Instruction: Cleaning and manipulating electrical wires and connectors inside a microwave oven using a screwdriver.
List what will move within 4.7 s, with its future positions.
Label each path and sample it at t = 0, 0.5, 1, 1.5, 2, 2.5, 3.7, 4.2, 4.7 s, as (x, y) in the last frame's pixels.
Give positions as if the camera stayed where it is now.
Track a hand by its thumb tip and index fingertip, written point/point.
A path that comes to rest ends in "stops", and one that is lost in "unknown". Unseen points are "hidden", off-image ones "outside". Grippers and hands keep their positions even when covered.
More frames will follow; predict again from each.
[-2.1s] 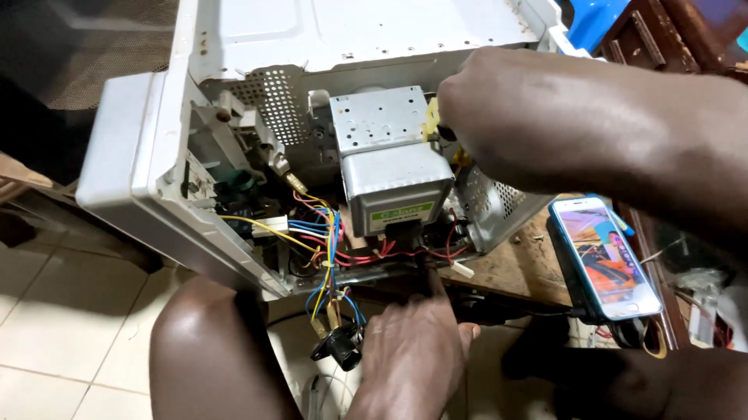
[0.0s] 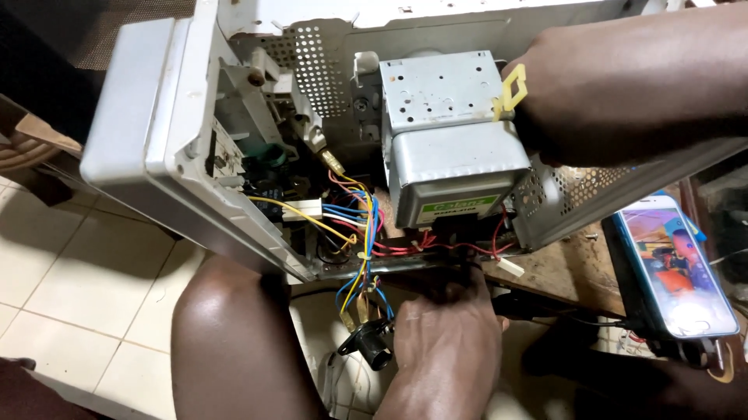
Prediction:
left hand: (500, 417)/(461, 343) (499, 352)/(464, 300) (492, 396)/(463, 349) (499, 396)/(463, 337) (496, 320)/(461, 259) (499, 317)/(470, 266) (494, 309)/(470, 256) (498, 317)/(462, 258) (495, 312)/(463, 256)

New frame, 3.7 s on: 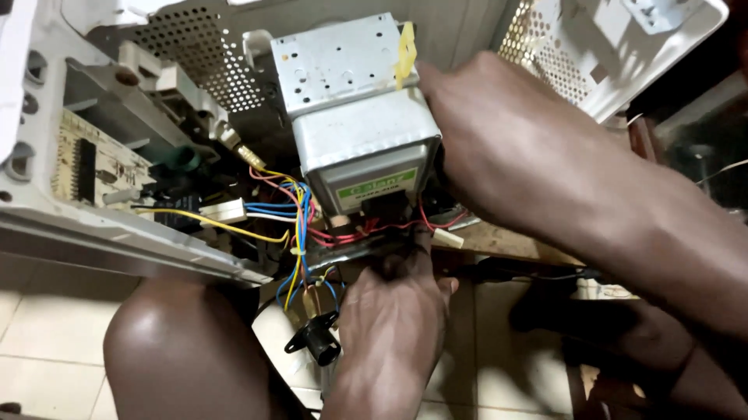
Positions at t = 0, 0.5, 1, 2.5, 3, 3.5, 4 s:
yellow-handled screwdriver: hidden hidden hidden hidden hidden (466, 159) (719, 331)
left hand: (449, 285)/(421, 234) (452, 291)/(414, 237) (450, 287)/(415, 235) (457, 297)/(419, 246) (459, 297)/(421, 248) (459, 301)/(415, 236) (446, 291)/(436, 255)
right hand: (417, 128)/(425, 125) (447, 136)/(444, 130) (424, 119)/(435, 129) (429, 150)/(430, 130) (443, 137)/(429, 136) (474, 133)/(477, 122) (747, 256)/(708, 203)

